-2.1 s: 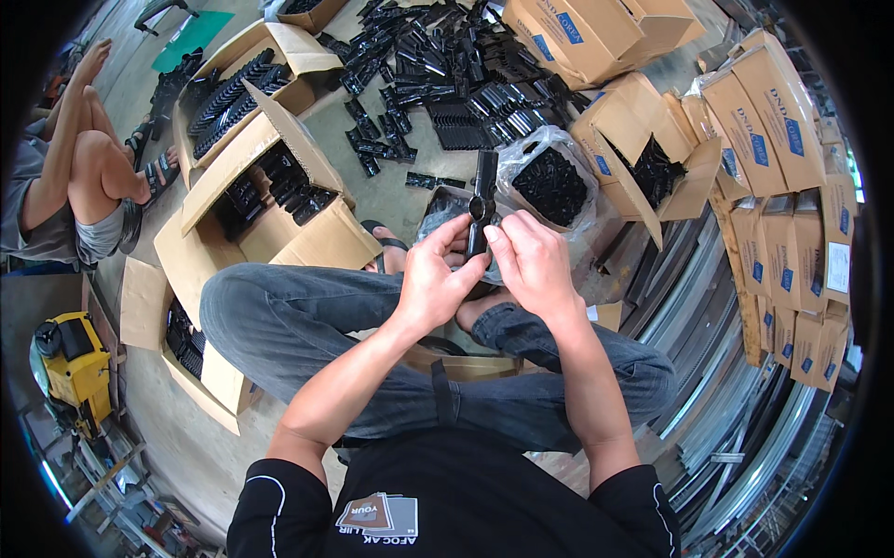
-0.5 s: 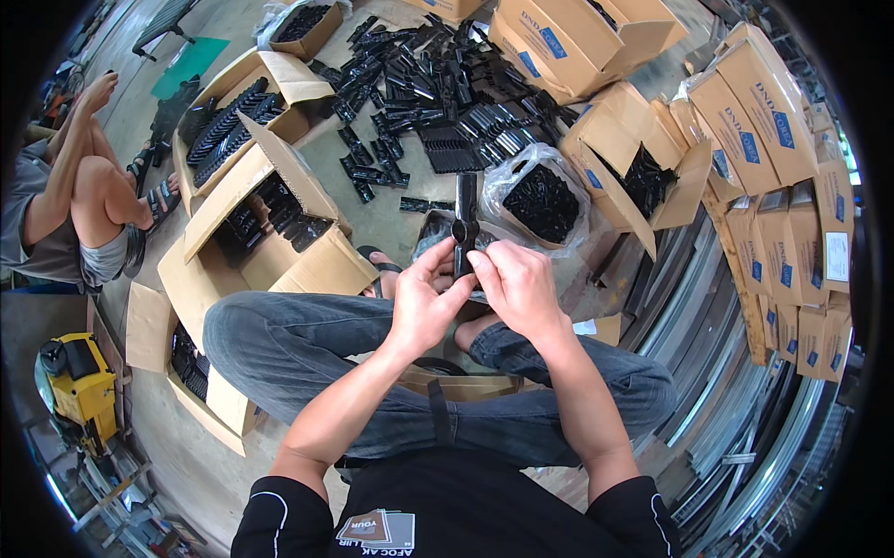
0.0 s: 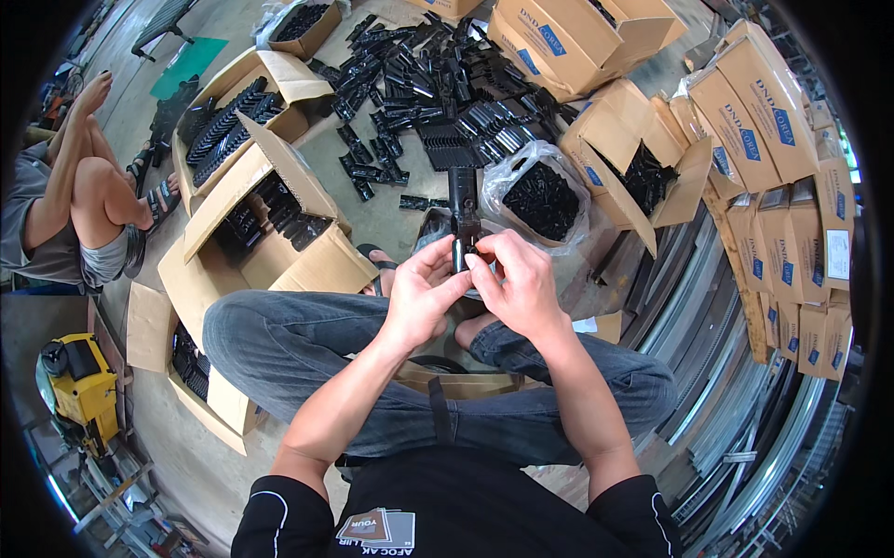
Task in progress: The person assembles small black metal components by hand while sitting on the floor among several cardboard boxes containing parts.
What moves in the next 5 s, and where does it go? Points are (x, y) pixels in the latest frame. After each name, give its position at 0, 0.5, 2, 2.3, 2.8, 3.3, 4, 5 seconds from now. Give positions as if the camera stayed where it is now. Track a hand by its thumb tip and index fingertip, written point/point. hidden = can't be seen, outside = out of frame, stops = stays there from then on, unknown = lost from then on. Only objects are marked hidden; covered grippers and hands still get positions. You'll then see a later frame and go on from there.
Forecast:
black metal pipe joint clamp: (464, 223) (467, 221) (296, 213) (197, 255) (234, 253) hidden hidden hidden
left hand: (472, 275)/(463, 235) (472, 277)/(474, 241) (310, 302)/(304, 245) (207, 293)/(211, 273) (243, 264)/(238, 255) (275, 256)/(265, 234) (280, 189)/(272, 185) (279, 174)/(271, 165)
right hand: (477, 262)/(484, 250) (474, 263)/(488, 254) (485, 269)/(485, 235) (466, 273)/(469, 255) (464, 281)/(469, 268) (459, 281)/(466, 274) (466, 286)/(471, 280) (481, 289)/(484, 287)

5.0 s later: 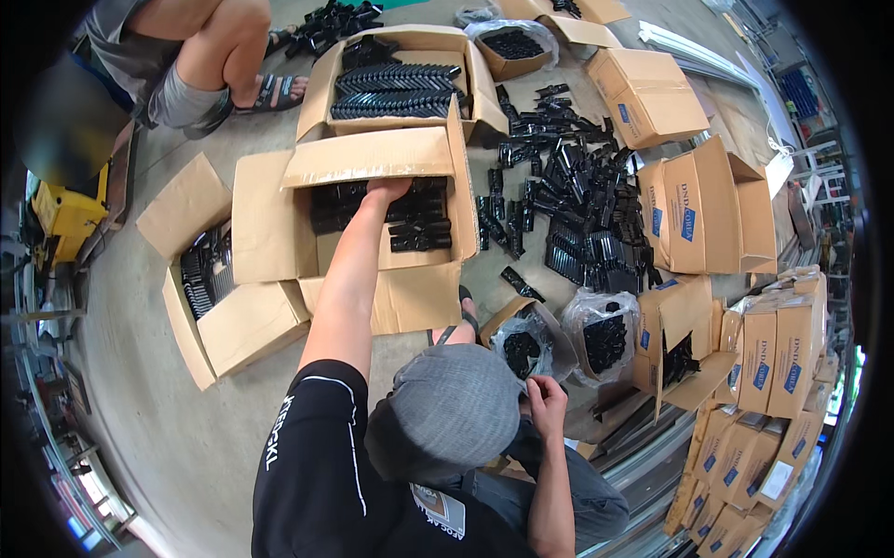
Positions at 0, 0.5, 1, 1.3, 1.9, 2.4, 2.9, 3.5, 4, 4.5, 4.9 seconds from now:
left hand: (408, 162)/(403, 147) (416, 172)/(391, 149) (424, 194)/(402, 181) (419, 203)/(389, 191) (411, 223)/(398, 228) (409, 207)/(407, 198) (583, 256)/(575, 240) (589, 253)/(570, 252) (599, 254)/(580, 245) (589, 250)/(572, 238) (595, 250)/(587, 249)
right hand: (529, 380)/(530, 379) (524, 380)/(526, 379) (536, 383)/(536, 383) (538, 376)/(539, 375) (542, 369)/(541, 368) (509, 361)/(526, 350) (502, 361)/(515, 349) (500, 350)/(512, 346) (503, 345)/(508, 348) stops

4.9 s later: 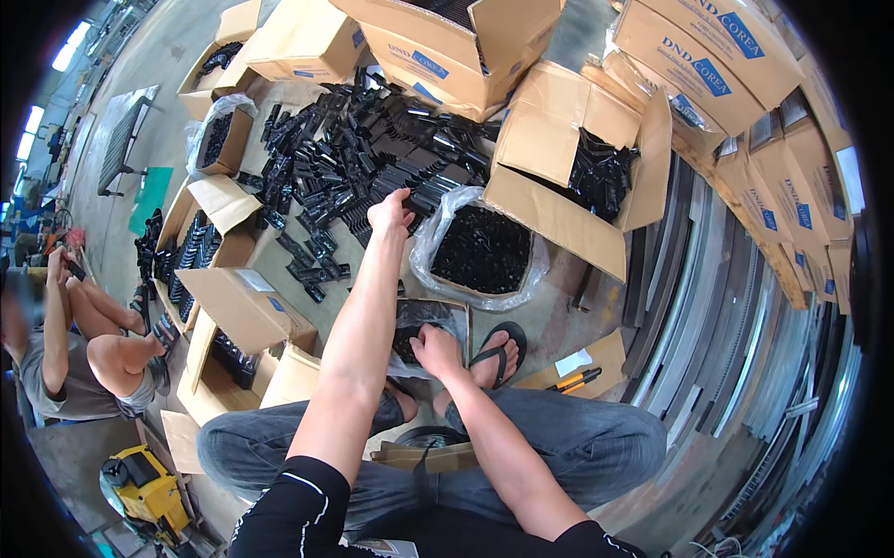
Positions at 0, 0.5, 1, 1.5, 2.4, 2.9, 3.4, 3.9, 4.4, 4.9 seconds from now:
black metal pipe joint clamp: hidden (350, 253) (306, 361) (335, 388) (363, 378) (370, 370) (375, 367) stops
left hand: (406, 189)/(403, 195) (348, 219)/(351, 222) (291, 334)/(304, 341) (335, 373)/(347, 353) (366, 351)/(373, 360) (372, 343)/(379, 354) (378, 343)/(385, 350) stops
right hand: (413, 340)/(423, 341) (417, 321)/(426, 324) (461, 252)/(467, 251) (481, 236)/(486, 230) (501, 244)/(499, 252) (482, 248)/(489, 249) (469, 258)/(479, 250) (474, 253)/(484, 247) (473, 254)/(480, 251) (480, 254)/(486, 257)

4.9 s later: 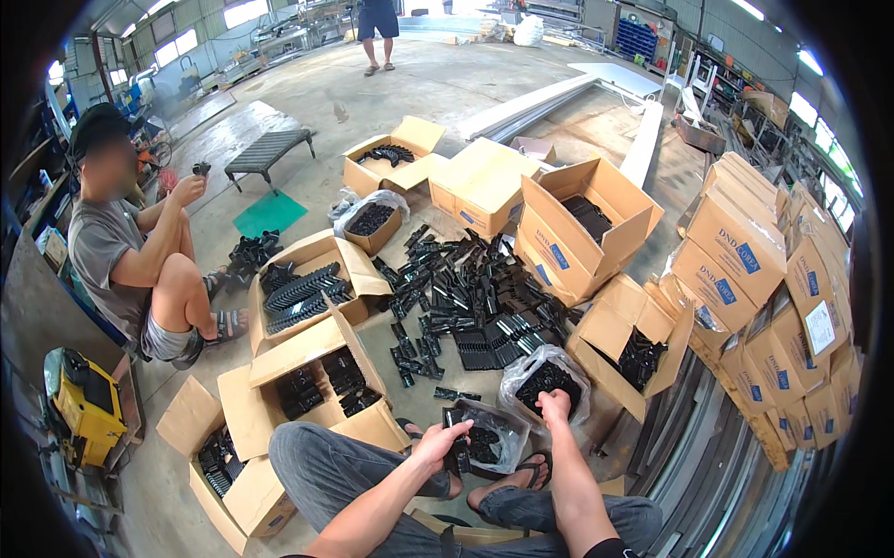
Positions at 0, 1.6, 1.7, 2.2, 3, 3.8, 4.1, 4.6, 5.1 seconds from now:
black metal pipe joint clamp: (457, 441) (469, 439) (469, 439) (469, 432) (468, 431) (482, 434) stops
left hand: (470, 422)/(468, 429) (455, 407)/(474, 415) (456, 406)/(475, 415) (466, 408)/(482, 419) (461, 406)/(479, 415) (489, 431)/(490, 434) (495, 437)/(488, 429) stops
right hand: (540, 397)/(543, 401) (472, 453)/(478, 446) (472, 453)/(478, 447) (473, 452)/(476, 448) (497, 436)/(492, 432) (498, 434)/(495, 429) (502, 435)/(498, 431) (503, 436)/(498, 432) (501, 429)/(499, 443)

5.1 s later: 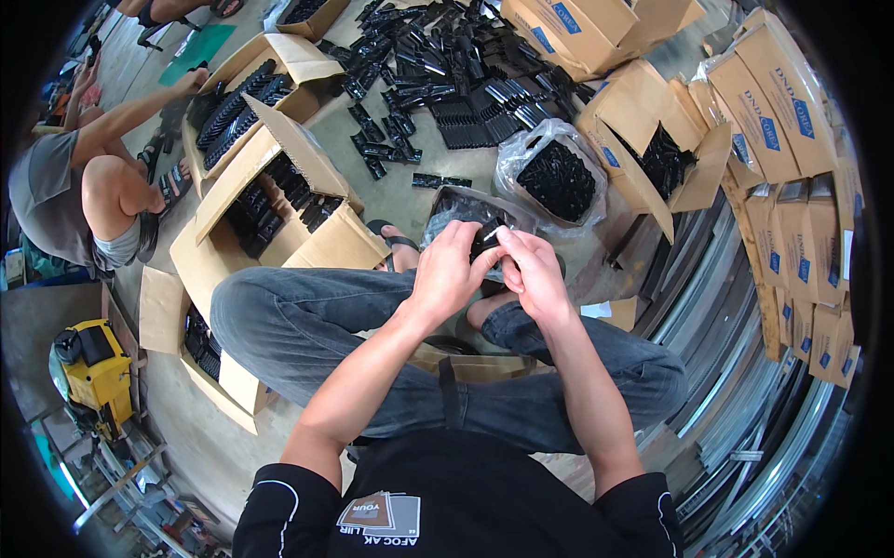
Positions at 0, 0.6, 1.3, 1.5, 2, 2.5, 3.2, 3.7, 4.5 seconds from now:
black metal pipe joint clamp: (485, 241) (485, 249) (468, 226) (458, 224) (458, 223) (473, 223) (480, 226) stops
left hand: (497, 250)/(480, 231) (483, 255)/(476, 247) (478, 233)/(477, 219) (464, 227)/(458, 212) (464, 231)/(459, 213) (480, 242)/(472, 213) stops
right hand: (504, 231)/(502, 250) (508, 231)/(508, 251) (515, 228)/(509, 238) (484, 257)/(483, 252) (487, 258)/(487, 251) (507, 225)/(509, 214) (498, 235)/(502, 223) stops

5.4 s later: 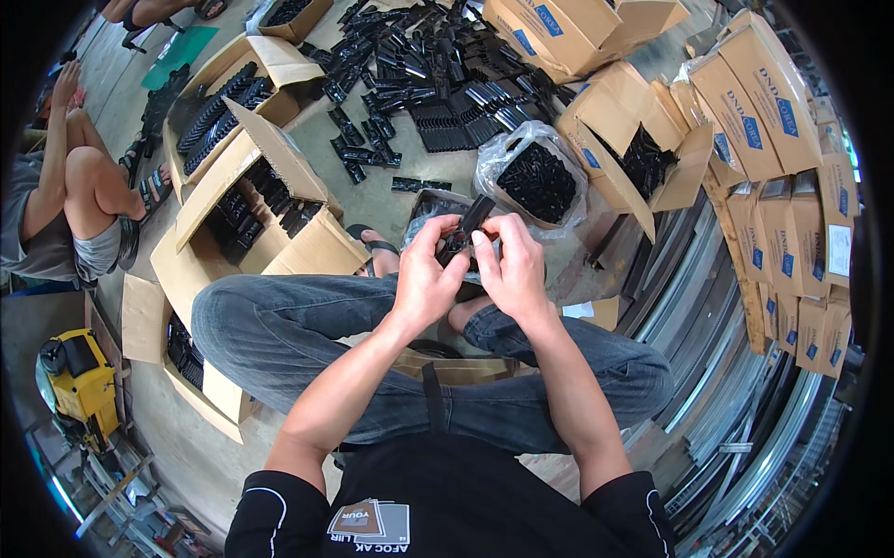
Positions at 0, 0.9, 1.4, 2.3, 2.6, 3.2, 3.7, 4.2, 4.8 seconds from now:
black metal pipe joint clamp: (462, 233) (466, 234) (470, 235) (455, 230) (438, 228) (438, 226) (435, 222) (428, 222) (428, 224)
left hand: (464, 256)/(457, 222) (470, 255)/(465, 227) (473, 254)/(471, 228) (454, 234)/(456, 218) (437, 214)/(437, 206) (451, 226)/(439, 209) (439, 218)/(431, 203) (432, 214)/(422, 203) (445, 221)/(420, 206)
right hand: (480, 231)/(491, 232) (478, 236)/(490, 232) (476, 238)/(492, 229) (517, 207)/(521, 208) (498, 231)/(494, 218) (485, 240)/(482, 228) (472, 227)/(463, 229) (454, 239)/(453, 236) (458, 239)/(461, 233)

